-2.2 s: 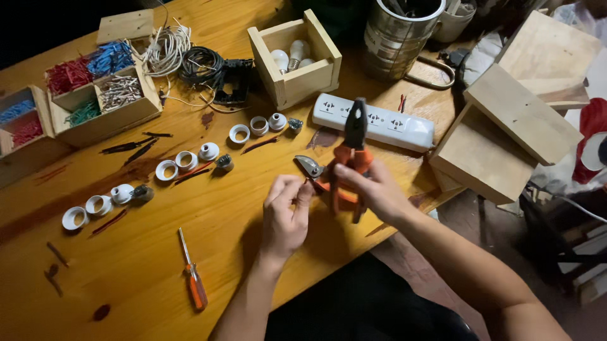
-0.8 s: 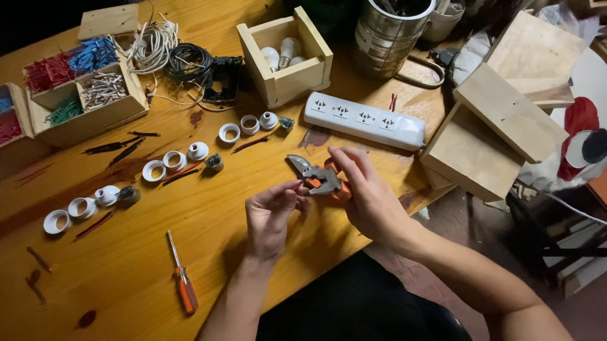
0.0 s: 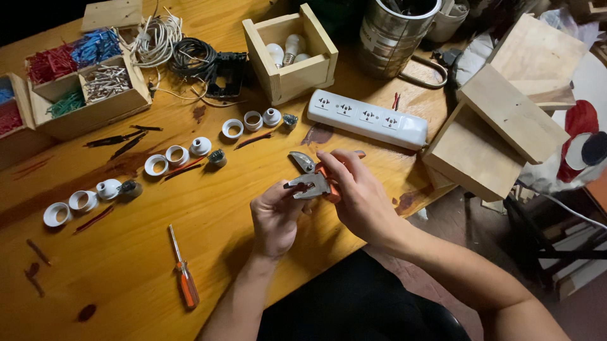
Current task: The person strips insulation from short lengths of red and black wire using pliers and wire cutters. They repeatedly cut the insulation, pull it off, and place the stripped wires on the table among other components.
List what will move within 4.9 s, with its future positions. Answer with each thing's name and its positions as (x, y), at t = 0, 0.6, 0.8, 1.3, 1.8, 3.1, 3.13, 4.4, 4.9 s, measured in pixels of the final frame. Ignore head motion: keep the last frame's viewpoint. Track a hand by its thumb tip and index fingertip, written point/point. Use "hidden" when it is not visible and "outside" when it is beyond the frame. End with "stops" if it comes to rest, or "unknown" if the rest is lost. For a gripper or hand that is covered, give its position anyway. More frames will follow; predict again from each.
combination pliers with orange and grey handles: (330, 185) (331, 184) (330, 188) (328, 194) (329, 204) (370, 177) (371, 179) (364, 156) (364, 156)
orange-handled cutting shears: (319, 172) (319, 172) (319, 172) (319, 172) (319, 172) (319, 172) (319, 172) (319, 175) (278, 164)
short red wire: (290, 188) (296, 190) (296, 195) (290, 192) (294, 191) (288, 199) (289, 199) (288, 179) (212, 161)
left hand: (312, 192)/(312, 190) (320, 211)/(302, 167) (323, 208)/(307, 174) (305, 197)/(301, 178) (309, 186)/(302, 206) (303, 192)/(303, 204) (303, 192)/(303, 204) (292, 183)/(294, 181) (218, 161)/(220, 164)
right hand: (332, 187)/(318, 152) (325, 181)/(322, 156) (322, 190)/(322, 160) (340, 205)/(330, 178) (347, 237)/(342, 227) (390, 213)/(358, 192) (393, 212)/(361, 194) (332, 198)/(331, 173) (284, 180)/(276, 153)

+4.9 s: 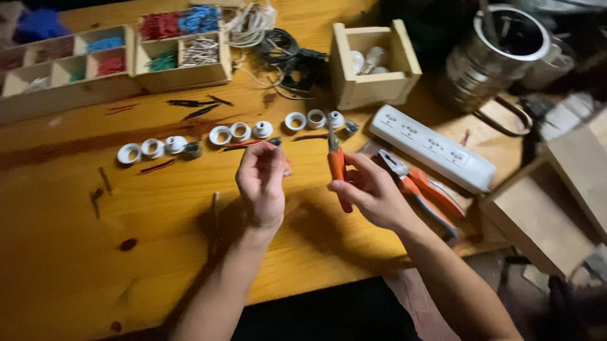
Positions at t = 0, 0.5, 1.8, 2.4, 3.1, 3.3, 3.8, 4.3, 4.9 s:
orange-handled cutting shears: (338, 169) (349, 171) (336, 185) (337, 189) (337, 190) (338, 190) (342, 191) (347, 197) (347, 187)
short red wire: (274, 148) (287, 153) (304, 164) (305, 165) (305, 169) (306, 172) (309, 179) (316, 196) (310, 182)
left hand: (280, 149)/(280, 152) (292, 153)/(290, 148) (307, 169)/(309, 162) (309, 170)/(307, 165) (312, 171)/(310, 169) (308, 175)/(310, 175) (314, 181)/(320, 190) (319, 193)/(322, 210) (324, 186)/(318, 177)
right hand: (333, 184)/(332, 157) (338, 196)/(327, 145) (328, 195)/(318, 166) (333, 198)/(320, 170) (336, 196)/(323, 174) (335, 195)/(323, 172) (336, 192)/(322, 175) (341, 205)/(319, 184) (331, 184)/(324, 171)

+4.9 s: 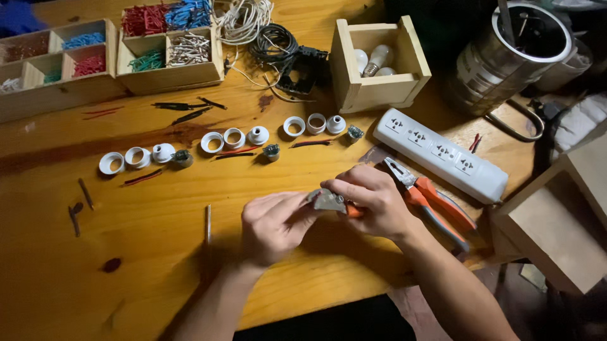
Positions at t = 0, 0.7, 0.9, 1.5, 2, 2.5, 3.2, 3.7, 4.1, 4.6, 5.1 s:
orange-handled cutting shears: (350, 207) (350, 208) (353, 214) (346, 203) (353, 212) (350, 209) (348, 208) (353, 217) (355, 210) (356, 210) (395, 175)
short red wire: (309, 202) (308, 205) (312, 214) (304, 191) (311, 206) (305, 202) (301, 197) (303, 211) (314, 197) (289, 179) (339, 204)
left hand: (324, 207)/(318, 195) (313, 207)/(322, 211) (322, 215)/(328, 237) (308, 195)/(310, 191) (320, 219)/(320, 223) (310, 206)/(312, 207) (314, 204)/(311, 199) (316, 217)/(316, 218) (320, 216)/(324, 211) (289, 180)/(300, 182) (322, 202)/(330, 202)
right hand: (331, 202)/(325, 187) (344, 213)/(323, 189) (351, 221)/(320, 195) (333, 194)/(325, 180) (336, 212)/(321, 196) (337, 205)/(322, 188) (335, 202)/(323, 185) (331, 216)/(322, 195) (336, 213)/(324, 194) (342, 220)/(323, 187) (369, 170)/(361, 161)

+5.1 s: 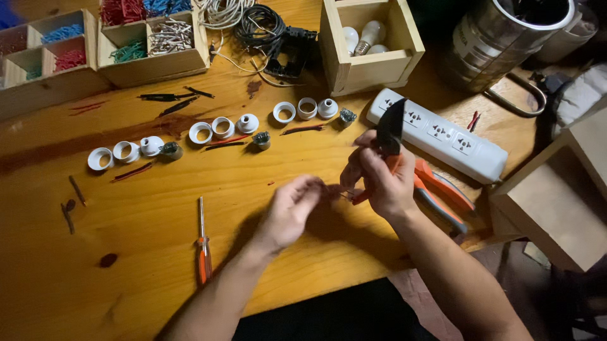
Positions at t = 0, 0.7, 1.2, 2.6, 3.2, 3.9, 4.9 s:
orange-handled cutting shears: (389, 156) (377, 160) (353, 181) (370, 170) stops
short red wire: (334, 189) (335, 194) (267, 152) (292, 168) (293, 169) (276, 158) (279, 163)
left hand: (318, 187)/(326, 186) (335, 199)/(339, 199) (267, 155)/(268, 152) (293, 170)/(292, 168) (295, 171)/(296, 168) (276, 158)/(284, 159) (274, 154)/(286, 157)
right hand: (363, 152)/(355, 143) (351, 155)/(345, 145) (351, 199)/(360, 173) (336, 184)/(333, 189) (344, 162)/(335, 160) (274, 107)/(271, 99) (350, 209)/(354, 191)

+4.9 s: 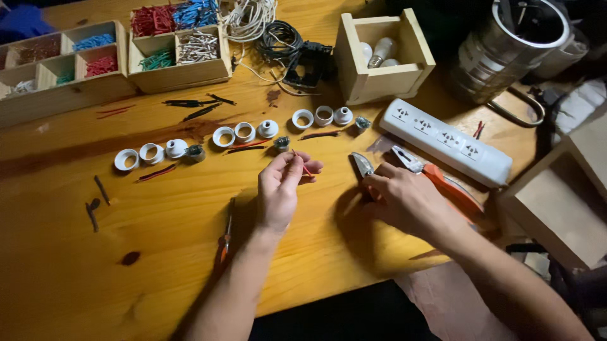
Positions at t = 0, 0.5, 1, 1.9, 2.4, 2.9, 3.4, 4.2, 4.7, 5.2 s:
short red wire: (303, 166) (325, 174) (330, 183) (332, 185) (333, 180) (325, 183) (332, 181) (332, 178) (331, 178) (355, 198)
left hand: (299, 157)/(309, 160) (329, 174)/(331, 178) (332, 179)/(333, 193) (332, 178)/(336, 188) (335, 179)/(334, 179) (340, 180)/(332, 176) (334, 179)/(336, 182) (332, 178)/(338, 174) (331, 179)/(334, 175) (354, 199)/(356, 197)
right hand: (369, 210)/(373, 193) (343, 179)/(337, 161) (347, 181)/(340, 169) (344, 179)/(343, 182) (338, 181)/(338, 181) (338, 183)/(338, 183) (339, 182)/(339, 182) (339, 181)/(339, 183) (347, 177)/(349, 178) (434, 195)/(447, 192)

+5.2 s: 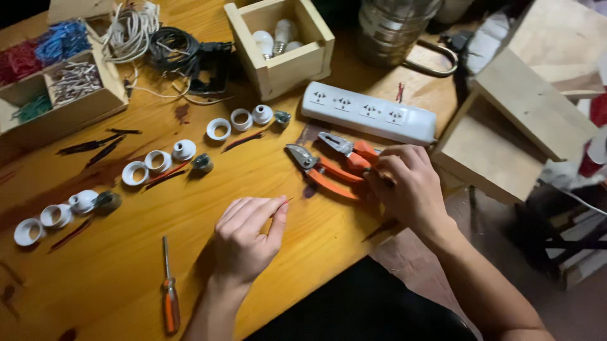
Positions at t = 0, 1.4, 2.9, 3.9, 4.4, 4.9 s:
combination pliers with orange and grey handles: (365, 158) (369, 212) (354, 194) stops
short red wire: (284, 203) (278, 209) (293, 216) stops
left hand: (283, 204)/(284, 201) (283, 207)/(286, 205) (292, 215)/(296, 216) stops
right hand: (368, 172)/(378, 166) (356, 234)/(381, 233) (364, 193)/(364, 188) (359, 195)/(365, 193) (361, 196)/(367, 195) (355, 196)/(368, 194)

